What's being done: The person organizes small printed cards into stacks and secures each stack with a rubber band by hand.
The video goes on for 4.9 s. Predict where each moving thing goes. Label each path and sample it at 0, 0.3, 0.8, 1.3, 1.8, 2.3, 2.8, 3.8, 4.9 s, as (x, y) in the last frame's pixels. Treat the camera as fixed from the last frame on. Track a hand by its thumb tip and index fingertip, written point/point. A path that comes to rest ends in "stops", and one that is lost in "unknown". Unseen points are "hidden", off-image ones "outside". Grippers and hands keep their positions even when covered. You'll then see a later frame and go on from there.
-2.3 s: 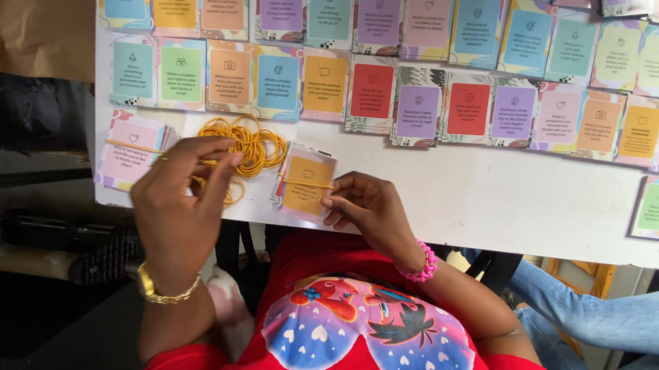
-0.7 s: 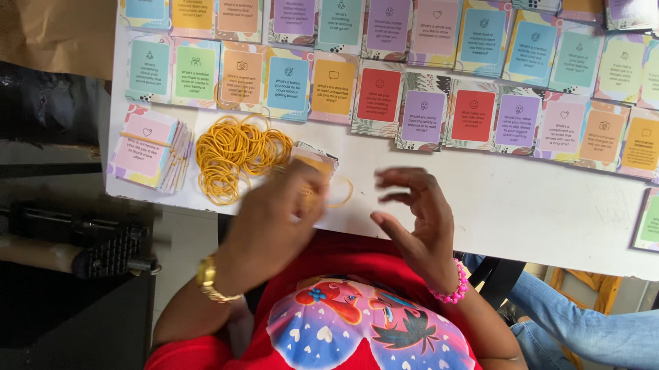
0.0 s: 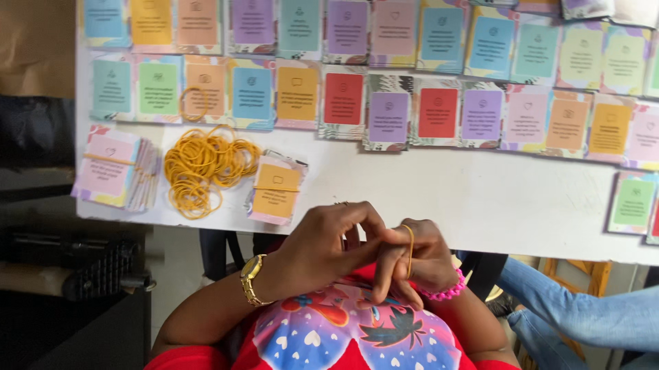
stack of green cards: (633, 203) (633, 203) (631, 197) (603, 199) (545, 232) (518, 223) (422, 183) (406, 162) (408, 167)
yellow rubber band: (410, 249) (522, 284) (650, 252) (631, 259) (618, 302) (584, 311) (505, 217) (500, 194) (498, 198)
left hand: (387, 241)/(382, 239) (421, 230)/(418, 220) (496, 243)/(490, 242) (495, 239)/(490, 236) (496, 244)/(491, 243) (524, 246)/(519, 224) (438, 184)/(440, 172) (405, 154)/(402, 154) (410, 160)/(404, 164)
right hand: (398, 270)/(385, 233) (510, 182)/(469, 178) (618, 201)/outside (598, 212)/(641, 202) (587, 260)/(612, 264) (549, 253)/(599, 266) (455, 189)/(454, 188) (463, 155)/(478, 141) (449, 168)/(458, 155)

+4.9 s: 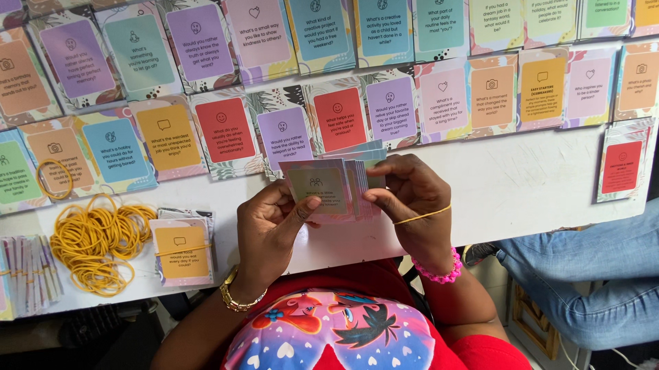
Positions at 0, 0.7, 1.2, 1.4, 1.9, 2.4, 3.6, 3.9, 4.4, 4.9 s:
stack of green cards: (332, 186) (332, 190) (330, 188) (330, 184) (329, 179) (329, 186) (331, 183) (331, 181) (337, 180) (341, 173)
left hand: (316, 197)/(316, 198) (313, 199)/(313, 196) (312, 198)/(311, 195) (308, 194)/(308, 190) (300, 192)/(299, 190) (313, 197)/(312, 195) (311, 196)/(309, 195) (306, 196)/(306, 192) (305, 195)/(305, 191) (288, 188)/(303, 187)
right hand: (366, 190)/(374, 171) (369, 188)/(376, 173) (362, 191)/(372, 172) (375, 179)/(368, 174) (380, 179)/(394, 157) (351, 201)/(357, 181) (363, 192)/(370, 170) (374, 182)/(380, 166) (381, 178)/(385, 155) (385, 173)/(409, 145)

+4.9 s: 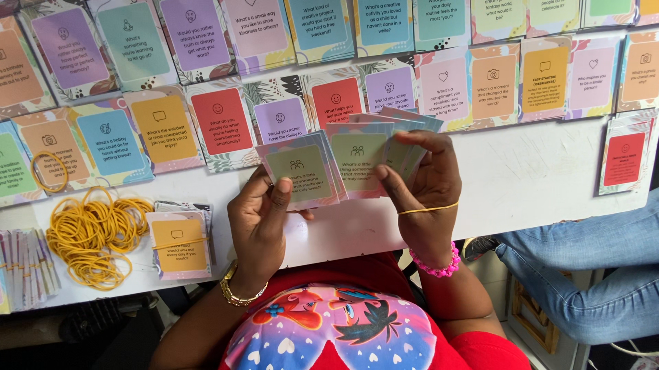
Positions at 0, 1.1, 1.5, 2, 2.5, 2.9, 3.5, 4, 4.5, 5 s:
stack of green cards: (340, 164) (327, 175) (333, 173) (327, 181) (325, 205) (333, 225) (330, 245) (325, 243) (326, 229) (328, 236)
yellow rubber band: (428, 209) (417, 211) (427, 210) (414, 217) (395, 250) (368, 267) (360, 287) (393, 307) (379, 298) (361, 287)
left hand: (286, 180)/(300, 180) (288, 191)/(303, 195) (284, 190)/(294, 199) (289, 193)/(296, 199) (306, 207)/(314, 190) (332, 230)/(326, 211) (348, 250)/(332, 227) (332, 241)/(327, 231) (326, 222)/(327, 225) (342, 234)/(326, 219)
right hand: (384, 165)/(408, 136) (358, 183)/(362, 181) (385, 164)/(386, 169) (353, 188)/(366, 176) (349, 210)/(377, 148) (320, 243)/(334, 210) (304, 269)/(325, 215) (317, 289)/(319, 275) (353, 289)/(379, 256) (325, 271)/(333, 189)

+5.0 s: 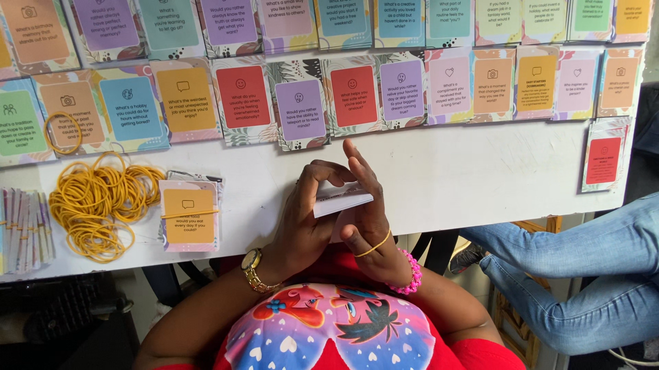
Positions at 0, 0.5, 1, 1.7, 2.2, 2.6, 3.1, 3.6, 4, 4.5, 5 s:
stack of green cards: (343, 202) (329, 203) (342, 199) (325, 206) (326, 218) (326, 210) (348, 189) (331, 181) (335, 183) (337, 192) (331, 211)
yellow rubber band: (375, 247) (392, 271) (404, 282) (406, 251) (361, 201) (326, 196) (336, 196) (329, 186) (324, 193) hidden hidden
left hand: (353, 205)/(339, 188) (338, 195)/(336, 193) (341, 194)/(338, 197) (369, 251)/(365, 238) (326, 203)/(319, 212) (305, 206)/(296, 213) (324, 197)/(330, 209) (312, 191)/(325, 208) (317, 197)/(319, 214) (332, 203)/(333, 175) (324, 215)/(339, 202)
right hand: (341, 230)/(351, 156) (325, 248)/(345, 184) (360, 251)/(404, 200) (341, 194)/(339, 197) (337, 204)/(331, 206) (348, 206)/(339, 207) (369, 184)/(367, 169) (358, 191)/(352, 192) (344, 195)/(346, 191) (339, 200)/(333, 173) (343, 223)/(332, 195)

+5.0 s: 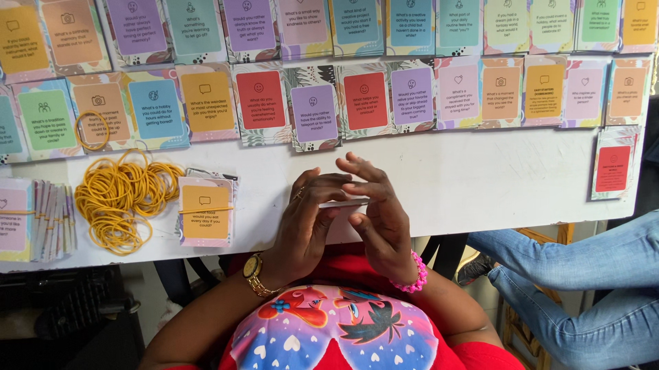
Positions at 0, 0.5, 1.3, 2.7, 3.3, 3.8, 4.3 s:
stack of green cards: (343, 205) (349, 215) (249, 218) (208, 210) stops
yellow rubber band: hidden hidden (250, 220) (208, 213) stops
yellow rubber band: (93, 129) (93, 129) (93, 129) (93, 133) (109, 145) (379, 249) (525, 249)
left hand: (335, 209)/(350, 197) (338, 217)/(349, 207) (87, 214)/(117, 178) (103, 168)/(87, 151) (96, 156)/(91, 154) (366, 237)/(355, 234) (442, 211)/(449, 203)
right hand: (354, 216)/(344, 189) (351, 221)/(349, 180) (273, 241)/(271, 217) (231, 255)/(226, 196) (275, 233)/(275, 206) (432, 262)/(413, 275) (520, 215)/(597, 181)

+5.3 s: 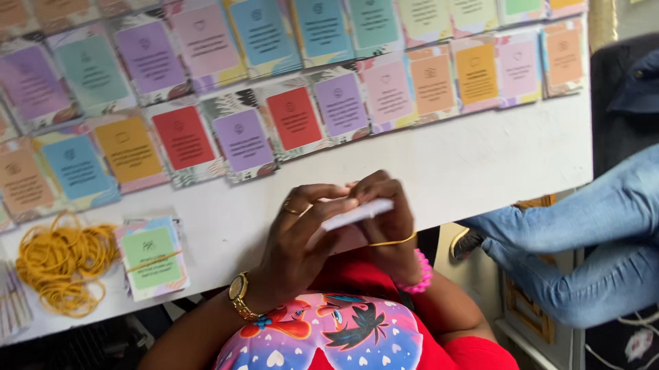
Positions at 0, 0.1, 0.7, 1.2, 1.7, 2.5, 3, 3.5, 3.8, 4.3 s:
stack of red cards: (356, 216) (337, 230) (316, 228) (317, 227) (312, 232) (303, 203) (309, 201) (301, 204) (305, 207) (286, 206)
yellow rubber band: (392, 242) (361, 255) (317, 280) (345, 310) (318, 288) (357, 221) (368, 216) (376, 229) (363, 229) (405, 214)
left hand: (342, 228)/(354, 203) (303, 229)/(324, 219) (289, 249)/(301, 230) (289, 232)/(301, 233) (294, 242)/(298, 239) (268, 219)/(281, 213) (272, 214)/(276, 215) (266, 214)/(265, 219) (273, 223)/(269, 226) (251, 216)/(248, 216)
right hand: (359, 209)/(363, 204) (324, 235)/(331, 216) (289, 262)/(305, 194) (304, 277)/(312, 249) (298, 273)/(308, 188) (303, 210)/(314, 206) (315, 201)/(324, 194) (318, 216)/(320, 194) (300, 225)/(326, 201) (367, 177)/(390, 149)

